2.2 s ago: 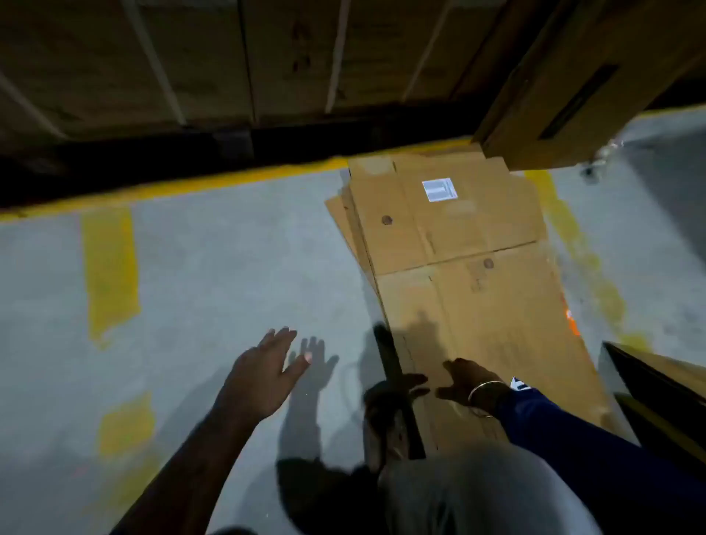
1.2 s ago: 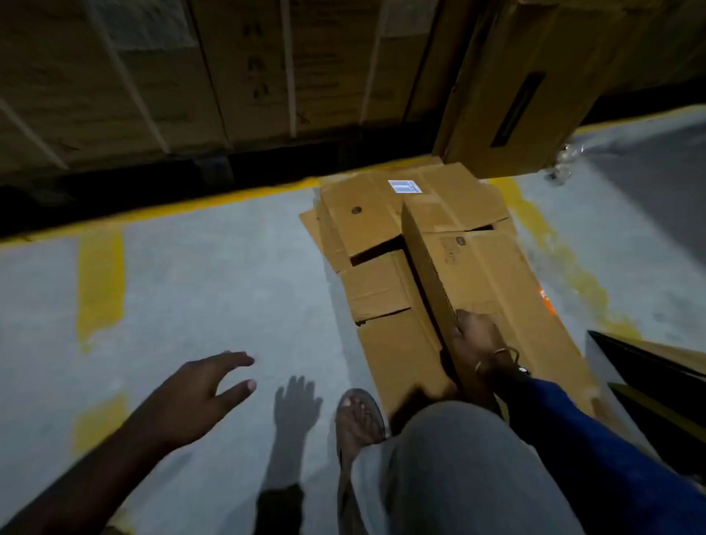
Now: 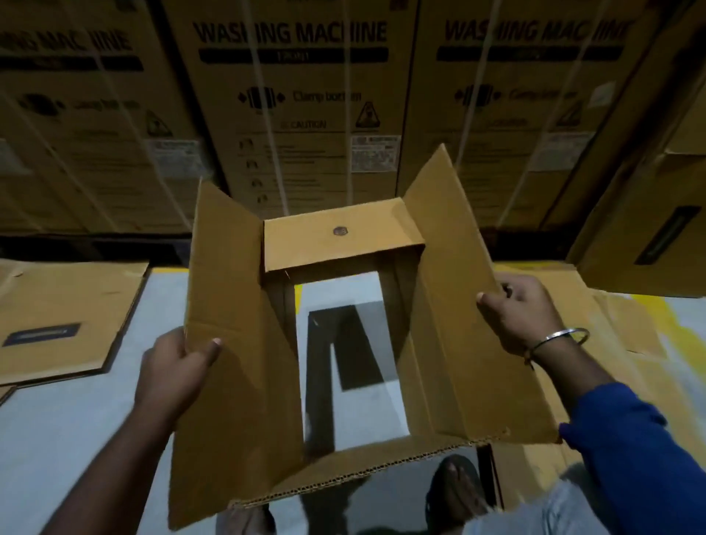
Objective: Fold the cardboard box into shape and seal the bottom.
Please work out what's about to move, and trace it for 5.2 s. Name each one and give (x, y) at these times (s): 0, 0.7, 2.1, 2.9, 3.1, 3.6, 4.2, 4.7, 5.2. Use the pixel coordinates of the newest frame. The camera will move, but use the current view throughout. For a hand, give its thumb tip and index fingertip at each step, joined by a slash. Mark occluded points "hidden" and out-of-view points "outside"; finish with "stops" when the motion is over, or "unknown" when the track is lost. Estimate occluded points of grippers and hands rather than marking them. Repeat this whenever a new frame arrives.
brown cardboard box: (351, 336) (354, 350) (351, 352) (356, 348) (361, 351) (365, 357) (361, 356) (360, 361) (357, 367)
left hand: (218, 333)/(211, 332) (235, 336)/(225, 334) (271, 365)/(262, 311) (348, 371)/(319, 311) (359, 383)/(344, 342) (355, 423)/(345, 374) (337, 397)/(282, 378) (333, 409)/(279, 384) (329, 398)/(283, 352)
right hand: (480, 291)/(476, 296) (464, 317)/(469, 283) (341, 358)/(356, 320) (344, 309)/(353, 298) (392, 303)/(395, 291) (395, 380)/(390, 352) (385, 406)/(442, 342) (379, 419)/(438, 352) (370, 391)/(388, 361)

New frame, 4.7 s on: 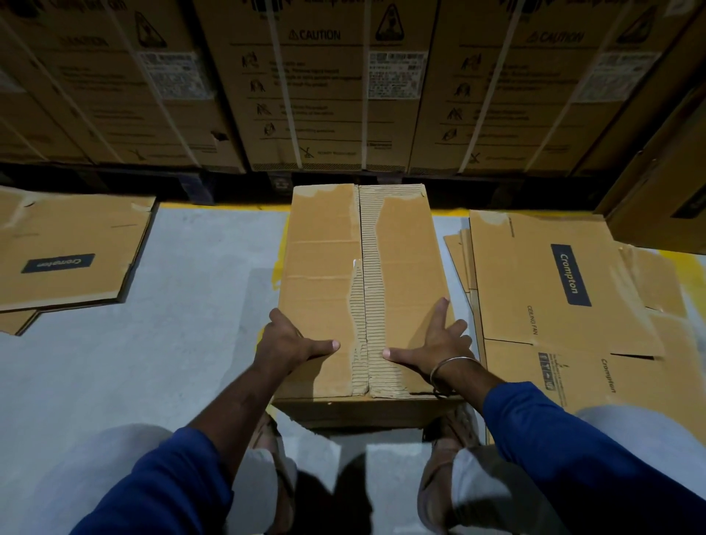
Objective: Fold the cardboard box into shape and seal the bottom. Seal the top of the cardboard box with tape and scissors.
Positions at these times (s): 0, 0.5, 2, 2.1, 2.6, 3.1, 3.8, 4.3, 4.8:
roll of clear tape: hidden hidden outside outside outside outside outside (320, 335) (368, 317)
purple-handled scissors: hidden hidden outside outside outside outside (119, 325) (381, 229) (404, 215)
left hand: (337, 345)/(285, 319) (334, 333)/(288, 287) outside outside outside outside outside (330, 284)/(325, 289) (383, 283)/(369, 284)
right hand: (382, 357)/(449, 296) (375, 329)/(396, 301) outside outside outside outside (143, 355)/(162, 359) (354, 261)/(370, 237) (387, 245)/(407, 222)

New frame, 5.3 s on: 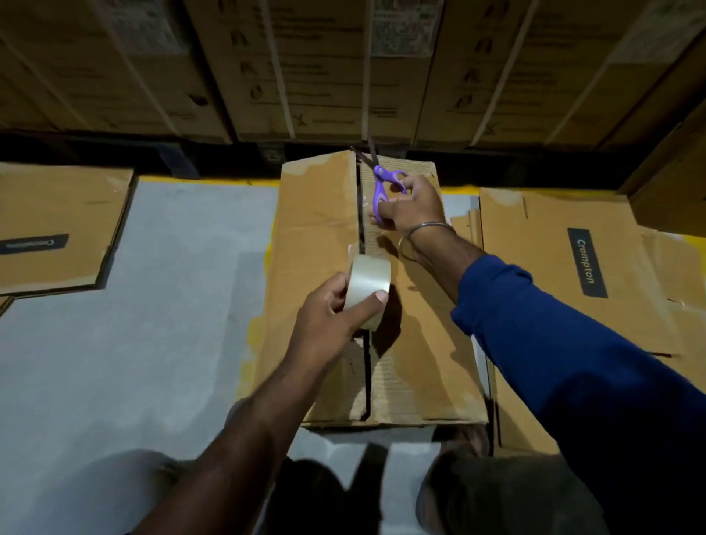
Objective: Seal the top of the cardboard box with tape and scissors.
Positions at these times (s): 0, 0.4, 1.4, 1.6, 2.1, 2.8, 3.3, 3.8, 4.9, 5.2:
roll of clear tape: (366, 291) (355, 230) (353, 233) (352, 232) (351, 231) (352, 234) (353, 234) (365, 283) (373, 372) (371, 394)
purple-handled scissors: (379, 176) (366, 104) (358, 148) (360, 134) (356, 140) (357, 124) (370, 168) (363, 169) (360, 204) (363, 240)
left hand: (382, 290)/(374, 278) (359, 219)/(365, 229) (360, 225)/(367, 243) (358, 223)/(367, 240) (358, 227)/(366, 241) (359, 228)/(366, 244) (363, 224)/(369, 240) (367, 243)/(383, 274) (376, 315)/(393, 354) (373, 345)/(385, 376)
right hand: (379, 207)/(393, 182) (366, 114)/(375, 105) (364, 158)/(367, 152) (367, 150)/(367, 138) (358, 149)/(365, 137) (355, 144)/(362, 132) (357, 187)/(367, 177) (359, 185)/(366, 170) (365, 224)/(365, 206) (359, 261)/(363, 242)

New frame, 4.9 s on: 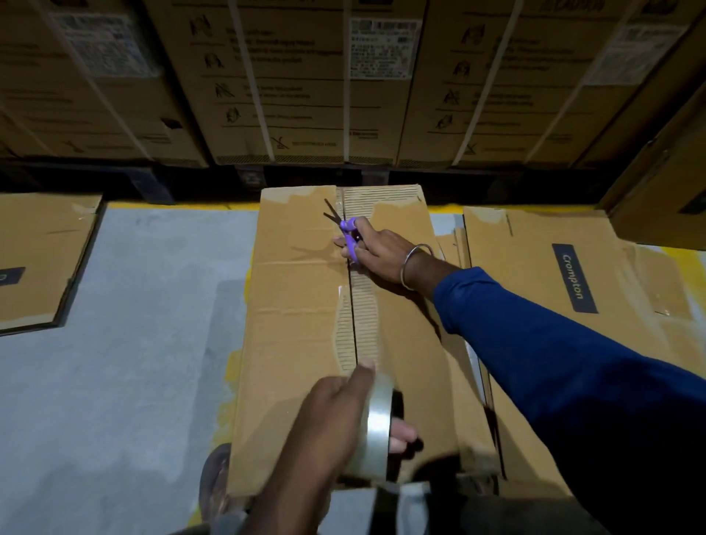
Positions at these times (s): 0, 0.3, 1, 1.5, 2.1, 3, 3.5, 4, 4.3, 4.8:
roll of clear tape: (370, 425) (369, 452) outside outside (357, 505) outside outside outside outside (199, 506)
purple-handled scissors: (346, 228) (352, 268) (352, 315) (357, 342) (360, 425) (422, 511) (396, 505) (390, 499) outside outside
left hand: (370, 356)/(391, 400) (369, 392)/(383, 427) (372, 497)/outside outside/(334, 499) (358, 459)/(318, 429) (365, 507)/(357, 519) (358, 505)/(352, 517) outside/(348, 533) outside (224, 449)/(231, 458)
right hand: (352, 249)/(351, 230) (348, 292)/(351, 270) (355, 341)/(356, 316) (357, 375)/(357, 345) (375, 455)/(366, 417) outside outside/(442, 520) (400, 526)/(429, 516) outside/(433, 527) outside/(330, 485)

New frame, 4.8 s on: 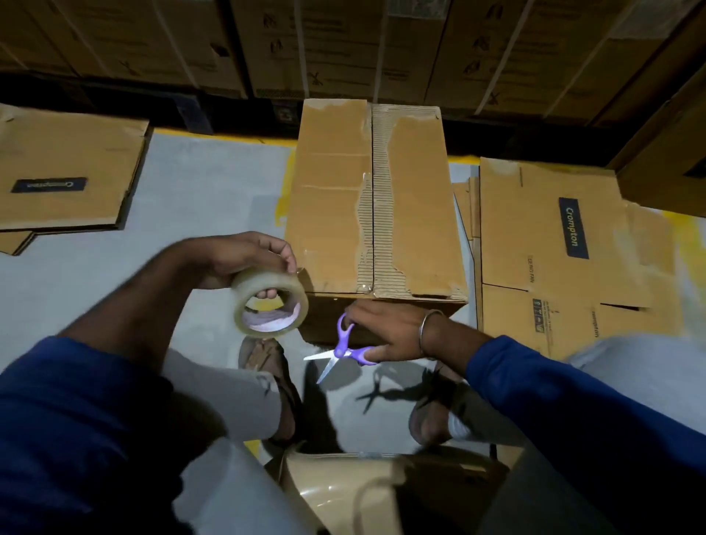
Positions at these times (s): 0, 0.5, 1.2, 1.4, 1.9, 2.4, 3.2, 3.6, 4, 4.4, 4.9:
brown cardboard box: (374, 221) (374, 221) (374, 201) stops
roll of clear tape: (269, 302) (279, 276) (297, 251) (305, 247) (311, 241) (312, 237) (360, 237) (239, 265) (210, 269) (210, 275) (216, 274)
purple-handled scissors: (342, 351) (382, 256) (421, 205) (410, 214) (432, 181) (421, 159) (431, 181) (536, 224) (540, 232) (511, 244) (484, 259)
left hand: (286, 271)/(290, 277) (293, 246)/(298, 250) (316, 218)/(311, 223) (317, 212)/(318, 218) (322, 207)/(322, 211) (339, 210)/(334, 210) (383, 227)/(375, 222) (278, 265)/(273, 247) (254, 263)/(243, 264) (251, 271)/(244, 270) (255, 271)/(248, 268)
right hand: (363, 351)/(351, 323) (393, 277)/(391, 259) (413, 225)/(430, 213) (408, 234)/(420, 216) (418, 204)/(434, 190) (407, 190)/(424, 168) (419, 218)/(433, 191) (524, 256)/(522, 241) (532, 268)/(542, 247) (504, 262)/(522, 253) (466, 281)/(483, 267)

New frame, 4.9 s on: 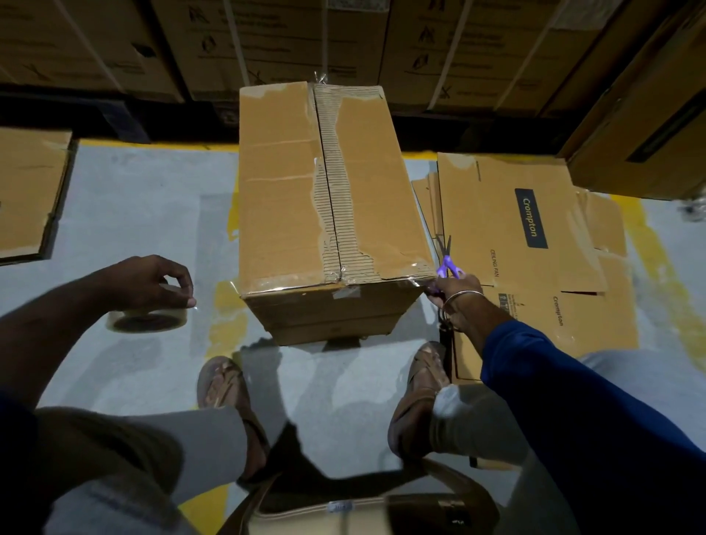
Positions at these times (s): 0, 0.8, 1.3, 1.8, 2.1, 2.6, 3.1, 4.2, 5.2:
purple-handled scissors: (447, 264) (256, 320) (216, 364) (189, 339) (194, 335) (193, 329) (181, 369) (324, 217) (324, 217)
left hand: (196, 304)/(187, 302) (200, 311)/(183, 302) (200, 310)/(184, 302) (199, 309)/(184, 300) (201, 309)/(187, 299) (200, 307)/(189, 297) (176, 316)/(162, 303) (190, 295)/(173, 286) (196, 293)/(180, 285)
right hand: (431, 288)/(447, 271) (269, 337)/(278, 293) (195, 378)/(211, 383) (172, 334)/(187, 365) (178, 336)/(192, 363) (179, 332)/(194, 354) (176, 389)/(211, 394) (240, 309)/(238, 298) (238, 308)/(243, 302)

